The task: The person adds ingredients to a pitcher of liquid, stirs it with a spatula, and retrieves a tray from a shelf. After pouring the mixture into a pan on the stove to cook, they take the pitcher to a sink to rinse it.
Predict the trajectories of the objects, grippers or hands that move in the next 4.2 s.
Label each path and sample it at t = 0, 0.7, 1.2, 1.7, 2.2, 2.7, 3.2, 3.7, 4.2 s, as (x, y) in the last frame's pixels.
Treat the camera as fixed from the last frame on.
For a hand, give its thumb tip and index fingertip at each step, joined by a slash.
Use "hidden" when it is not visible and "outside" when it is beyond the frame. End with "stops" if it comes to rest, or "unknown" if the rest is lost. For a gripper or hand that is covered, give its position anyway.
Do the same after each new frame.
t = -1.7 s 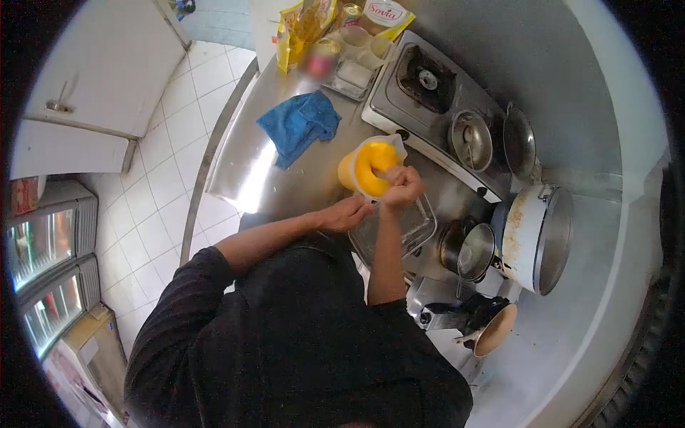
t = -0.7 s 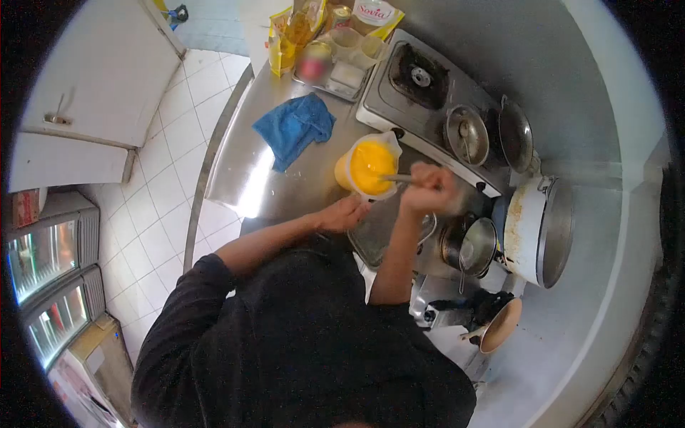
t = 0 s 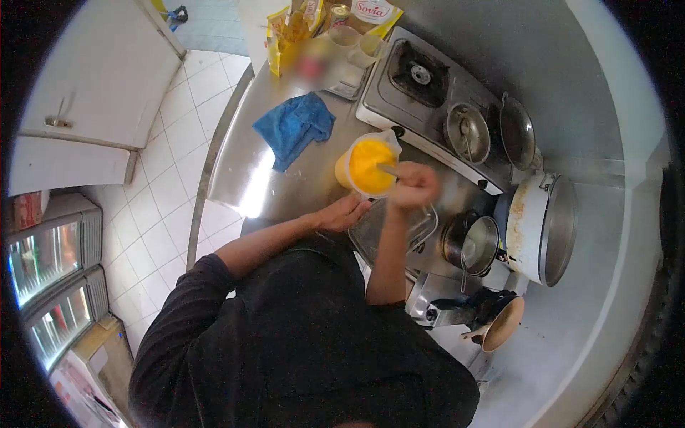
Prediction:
translucent plastic pitcher: (368, 166) (368, 165) (367, 166) (367, 165) (365, 170) (366, 176) (363, 185) (388, 180) (385, 173)
metal slotted spatula: (387, 169) (376, 172) (397, 172) (383, 174) (377, 175) (377, 165) (377, 156) (377, 147) hidden
right hand: (424, 170)/(408, 179) (414, 169)/(406, 182) (429, 164)/(416, 177) (427, 163)/(414, 176) (418, 170)/(406, 181) (362, 113)/(355, 123) (350, 121)/(345, 127) (378, 159)/(372, 160) (385, 192)/(374, 203)

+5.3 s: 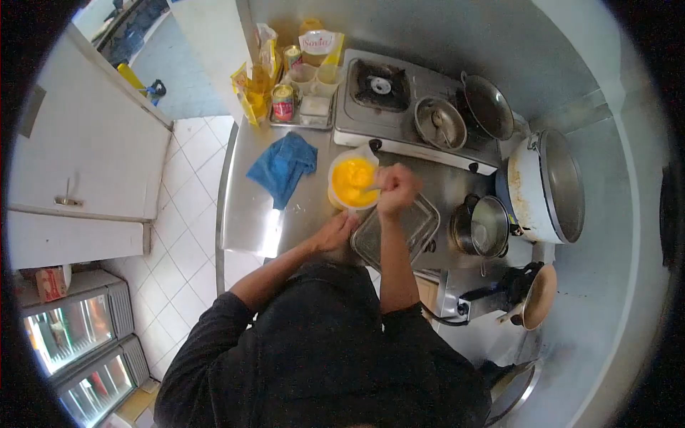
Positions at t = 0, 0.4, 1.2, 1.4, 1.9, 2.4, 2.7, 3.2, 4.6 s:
translucent plastic pitcher: (353, 180) (353, 180) (350, 175) (352, 175) (356, 180) (355, 188) (358, 191) (357, 190) (362, 196)
metal slotted spatula: (369, 188) (353, 200) (343, 198) stops
left hand: (356, 216)/(357, 222) (349, 213)/(349, 213) (331, 198)/(329, 211) (334, 200)/(332, 208) (333, 200)/(331, 208) (336, 202)/(329, 207) (336, 203)/(333, 207) (331, 198)/(331, 205) (336, 204)/(333, 211)
right hand: (390, 171)/(383, 188) (363, 211)/(360, 206) (388, 256)/(386, 259) (396, 253)/(389, 259) (405, 276)/(399, 284) (402, 325)/(395, 326) (489, 341)/(476, 333) (510, 318)/(501, 318) (508, 316)/(502, 317)

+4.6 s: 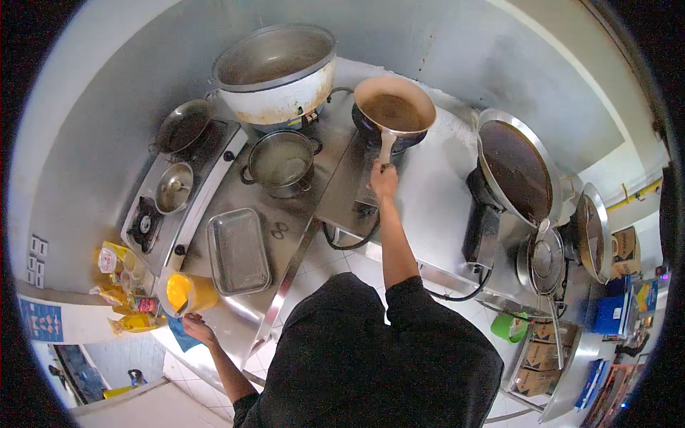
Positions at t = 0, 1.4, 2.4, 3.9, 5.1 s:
translucent plastic pitcher: (188, 292) (185, 290) (186, 293) (174, 296) (201, 238)
metal slotted spatula: (182, 308) (182, 308) (182, 308) (167, 295) hidden
left hand: (184, 317)/(194, 318) (181, 316)/(190, 315) (185, 327)/(184, 320) (172, 318)/(175, 317) (167, 239)/(171, 231)
right hand: (377, 161)/(381, 168) (262, 95)/(306, 80) (234, 146)/(242, 136) (143, 289)/(154, 295) (146, 205)/(163, 217)

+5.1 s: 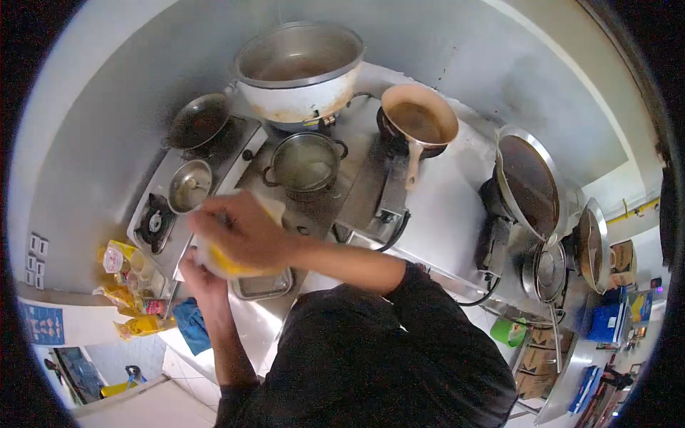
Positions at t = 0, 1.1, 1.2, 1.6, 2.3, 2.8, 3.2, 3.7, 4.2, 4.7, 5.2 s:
translucent plastic pitcher: (236, 248) (394, 103) (398, 99) (403, 94) (405, 85) (409, 79) (418, 61) (432, 54) (432, 57) (440, 61) (428, 56)
metal slotted spatula: hidden (433, 83) (436, 83) (437, 88) (459, 96) (474, 99) (441, 123) (425, 132) stops
left hand: (196, 249)/(201, 241) (388, 71)/(379, 67) (398, 64)/(390, 67) (409, 63)/(399, 68) (430, 70)/(419, 69) (438, 75)/(430, 72) (449, 70)/(441, 69) (460, 77)/(452, 74) (456, 87)/(450, 85) (456, 100)/(453, 98) (458, 77)/(451, 75)
right hand: (195, 223)/(212, 235) (462, 46)/(463, 60) (464, 50)/(465, 62) (473, 63)/(467, 66) (504, 78)/(497, 80) (509, 76)/(503, 84) (439, 129)/(443, 135) (404, 141)/(410, 146) (411, 156)/(418, 161) stops

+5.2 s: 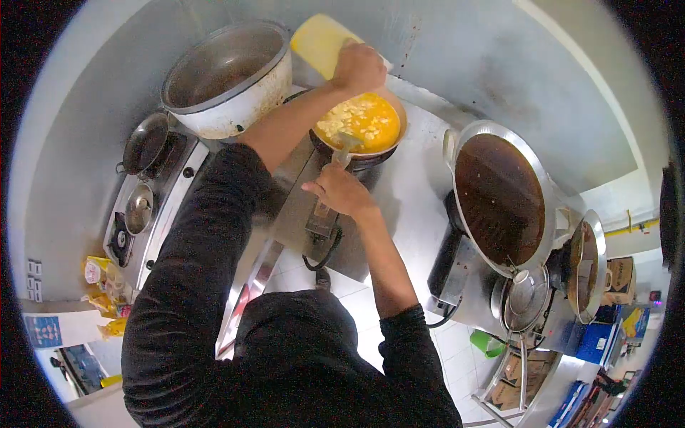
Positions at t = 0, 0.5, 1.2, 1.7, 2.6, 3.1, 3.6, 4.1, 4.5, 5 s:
translucent plastic pitcher: (333, 48) (339, 70) (298, 51) (161, 192) outside outside (124, 409) (89, 371) (73, 350) (52, 314)
metal slotted spatula: (344, 150) (338, 151) (334, 154) (330, 153) hidden hidden hidden hidden hidden hidden
left hand: (379, 68)/(371, 66) (307, 35)/(305, 47) (239, 44)/(248, 39) (123, 224)/(125, 211) outside outside (124, 419)/(124, 418) (86, 378)/(87, 379) (71, 358)/(71, 358) (50, 320)/(51, 320)
right hand: (306, 189)/(326, 191) (305, 188)/(325, 184) (305, 188)/(323, 190) (308, 185)/(325, 192) (198, 418)/(198, 415) (171, 410)/(172, 405) (164, 379)/(168, 376) (121, 355)/(125, 355) (87, 321)/(89, 321) (76, 298)/(78, 299)

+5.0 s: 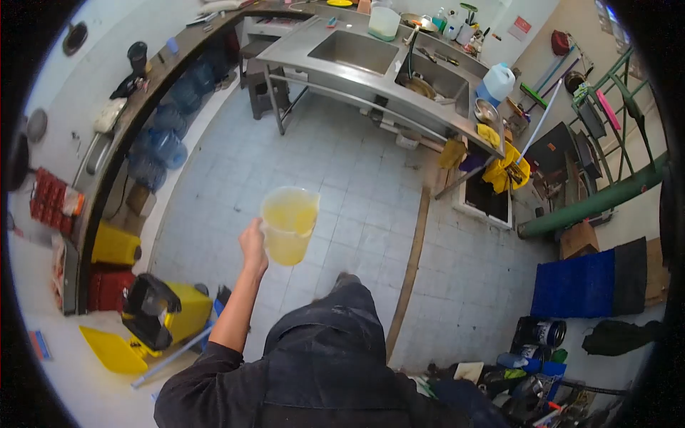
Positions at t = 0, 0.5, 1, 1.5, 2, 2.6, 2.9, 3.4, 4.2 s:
translucent plastic pitcher: (289, 225) (349, 58) (365, 53) (371, 80) (362, 79) (362, 79) (363, 76) (364, 74) (365, 64)
green faucet hose: (411, 56) (411, 56) (411, 56) (411, 56) (410, 57) (402, 48) (392, 31) (392, 31) (400, 38)
left hand: (258, 219)/(263, 225) (329, 47)/(332, 51) (353, 47)/(354, 50) (358, 66)/(357, 70) (355, 57)/(352, 58) (362, 42)/(361, 44) (355, 48)/(355, 51) (358, 51)/(358, 54) (383, 56)/(382, 57)
right hand: (382, 338)/(380, 341) (432, 170)/(434, 173) (425, 30)/(427, 34) (417, 15)/(415, 20) (415, 65)/(409, 71) (387, 52)/(387, 55) (413, 17)/(416, 23) (414, 23)/(415, 24) (366, 66)/(367, 69)

